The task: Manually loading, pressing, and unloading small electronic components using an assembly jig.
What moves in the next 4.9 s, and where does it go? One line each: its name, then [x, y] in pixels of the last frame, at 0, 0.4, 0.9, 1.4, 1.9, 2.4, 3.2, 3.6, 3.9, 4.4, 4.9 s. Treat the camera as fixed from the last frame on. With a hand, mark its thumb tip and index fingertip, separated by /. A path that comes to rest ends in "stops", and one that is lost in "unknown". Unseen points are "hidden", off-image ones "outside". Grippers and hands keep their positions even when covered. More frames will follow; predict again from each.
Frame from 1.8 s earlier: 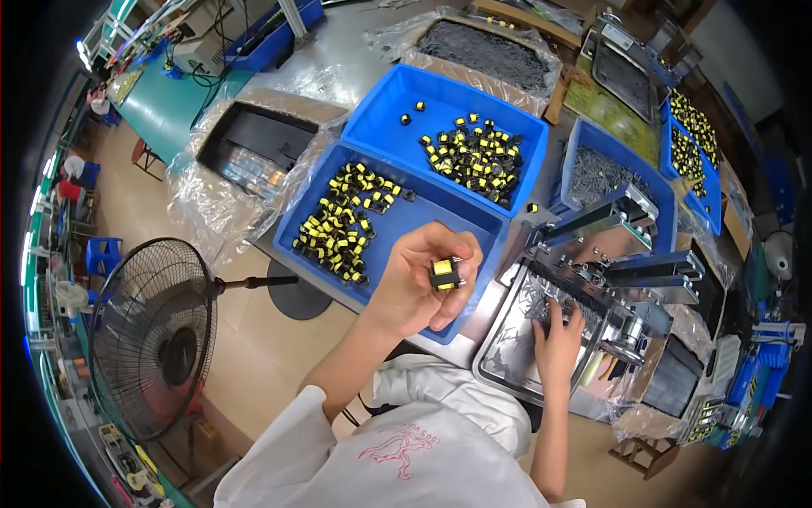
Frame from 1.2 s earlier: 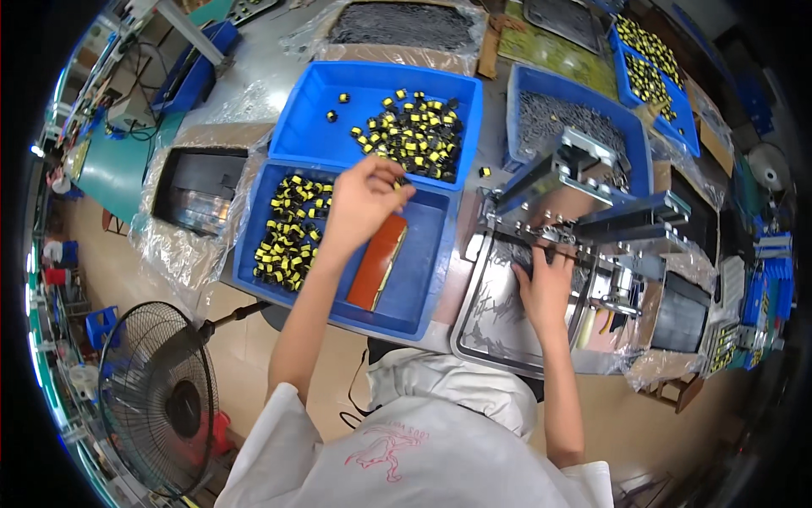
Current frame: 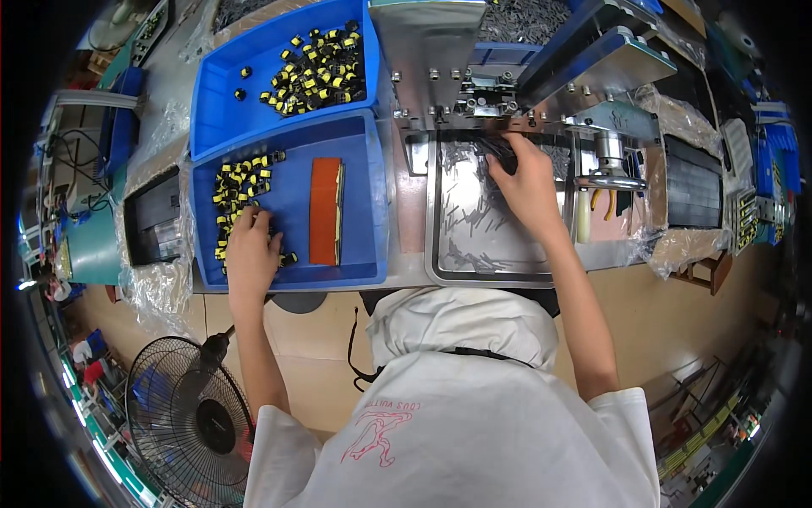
small yellow and black transformer: hidden hidden hidden hidden hidden [327, 210] [419, 227] [469, 129] [478, 99] hidden hidden
jig handwheel crank with cream handle: [582, 216] [582, 216] [582, 216] [582, 216] [582, 216] [579, 220] [593, 220] [586, 227] [571, 229] [573, 226] [567, 220]
left hand: [274, 239]/[268, 219] [269, 251]/[267, 229] [263, 254]/[260, 232] [257, 257]/[256, 240] [256, 255]/[253, 238] [332, 232]/[326, 185] [412, 241]/[423, 212] [464, 153]/[470, 139] [453, 127]/[468, 111] stops
right hand: [490, 156]/[497, 132] [495, 166]/[501, 142] [509, 161]/[506, 144] [527, 170]/[521, 152] [591, 213]/[587, 186] [582, 219]/[584, 170] [586, 232]/[628, 178] [576, 228]/[633, 202] [560, 254]/[578, 250] [565, 255]/[579, 257] [567, 250]/[576, 253]

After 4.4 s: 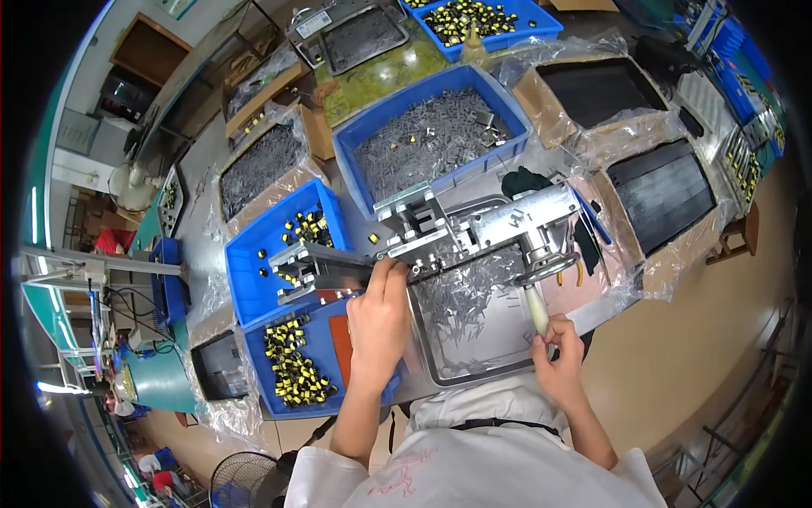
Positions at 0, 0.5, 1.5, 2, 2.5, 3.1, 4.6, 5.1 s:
jig handwheel crank with cream handle: [537, 311] [534, 307] [561, 302] [578, 284] [559, 297] [562, 295] [540, 298] [549, 290]
left hand: [397, 285]/[402, 266] [397, 283]/[400, 267] [396, 286]/[399, 274] [398, 284]/[401, 272] [388, 282]/[388, 267] [380, 279]/[380, 265] [383, 275]/[385, 264] [381, 282]/[383, 271]
right hand: [538, 338]/[548, 336] [540, 332]/[549, 332] [560, 323]/[567, 328] [567, 314]/[575, 317] [537, 322]/[545, 319] [539, 323]/[549, 320] [520, 323]/[527, 320] [537, 310]/[550, 306]

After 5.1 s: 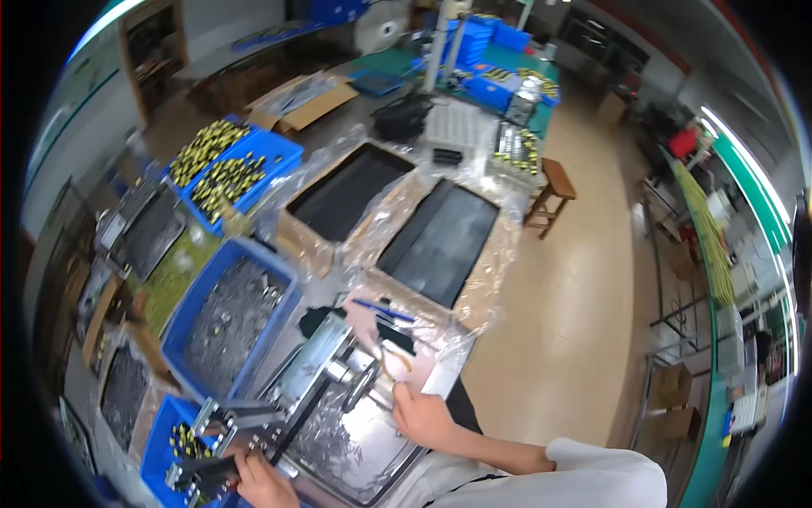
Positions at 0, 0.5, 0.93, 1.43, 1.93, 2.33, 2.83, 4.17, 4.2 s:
left hand: [259, 456]/[255, 447] [282, 461]/[271, 442] [279, 455]/[266, 438] [296, 434]/[273, 423] [313, 455]/[295, 435] [314, 482]/[301, 470] [331, 463]/[318, 453] outside outside
right hand: [397, 407]/[404, 397] [406, 410]/[409, 403] [404, 395]/[409, 391] [398, 389]/[395, 357] [391, 394]/[386, 359] [398, 388]/[390, 351] [397, 394]/[393, 354] [393, 404]/[393, 354] [392, 405]/[393, 354]

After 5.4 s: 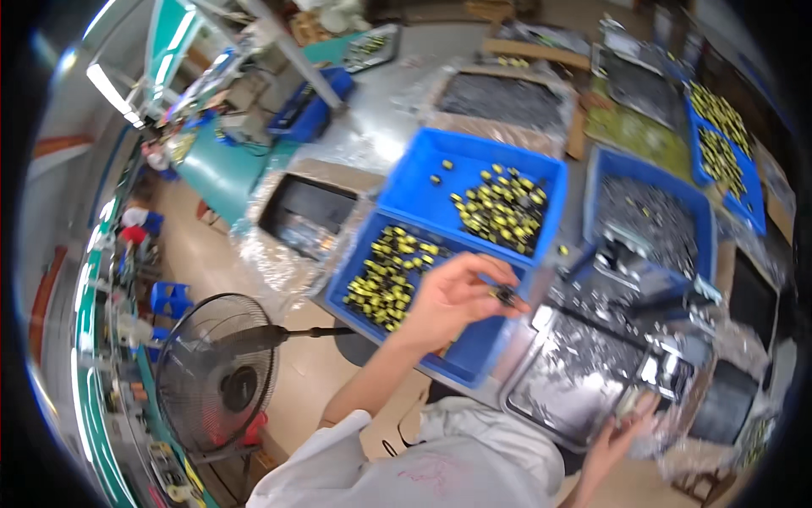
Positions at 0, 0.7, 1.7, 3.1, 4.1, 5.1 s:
small yellow and black transformer: [505, 296] [564, 317] hidden [630, 301] hidden hidden
left hand: [495, 304]/[499, 279] [564, 340]/[576, 327] [590, 357]/[601, 337] [600, 331]/[606, 317] [601, 328]/[607, 314] [601, 327]/[607, 310]
right hand: [615, 418]/[634, 412] [606, 427]/[612, 432] [628, 414]/[661, 389] [643, 420]/[667, 411] [644, 423]/[648, 419] [632, 419]/[636, 414]

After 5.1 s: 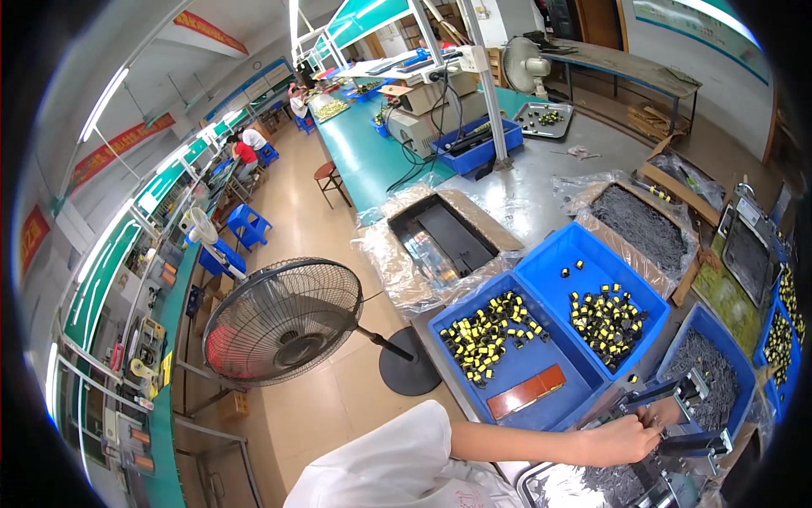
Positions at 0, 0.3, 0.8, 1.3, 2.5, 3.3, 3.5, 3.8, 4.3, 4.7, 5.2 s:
left hand: [632, 449]/[644, 436] [628, 452]/[644, 437] [631, 453]/[643, 440] [628, 452]/[641, 442] [625, 453]/[638, 442] [623, 452]/[637, 442] [628, 450]/[639, 441] [627, 455]/[638, 444] [626, 465]/[638, 449] [627, 467]/[638, 451] [627, 459]/[641, 447]

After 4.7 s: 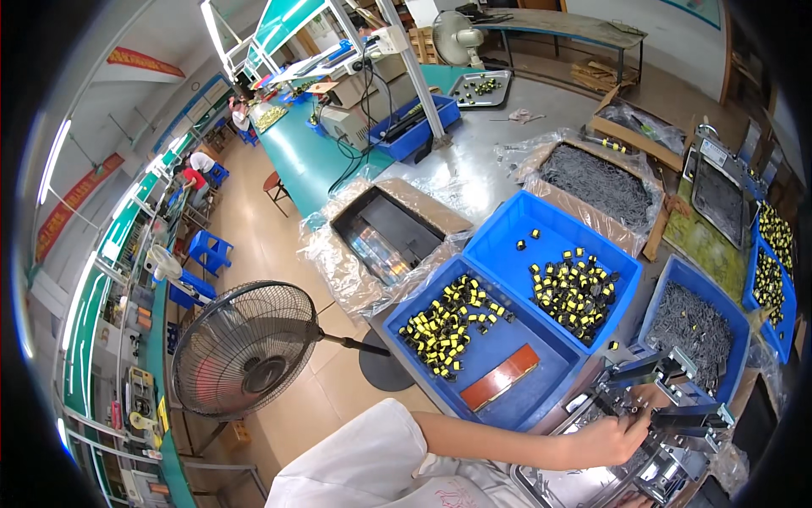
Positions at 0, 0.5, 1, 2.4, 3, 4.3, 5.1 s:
left hand: [622, 438]/[631, 421] [620, 431]/[633, 417] [620, 427]/[644, 410] [584, 467]/[588, 464] [580, 469]/[586, 464] [572, 473]/[587, 462] [566, 476]/[583, 464]
right hand: [643, 491]/[641, 489] [641, 489]/[645, 487] [639, 490]/[644, 483] [583, 477]/[595, 467] [577, 477]/[591, 466] [574, 475]/[597, 462] [568, 479]/[590, 469]

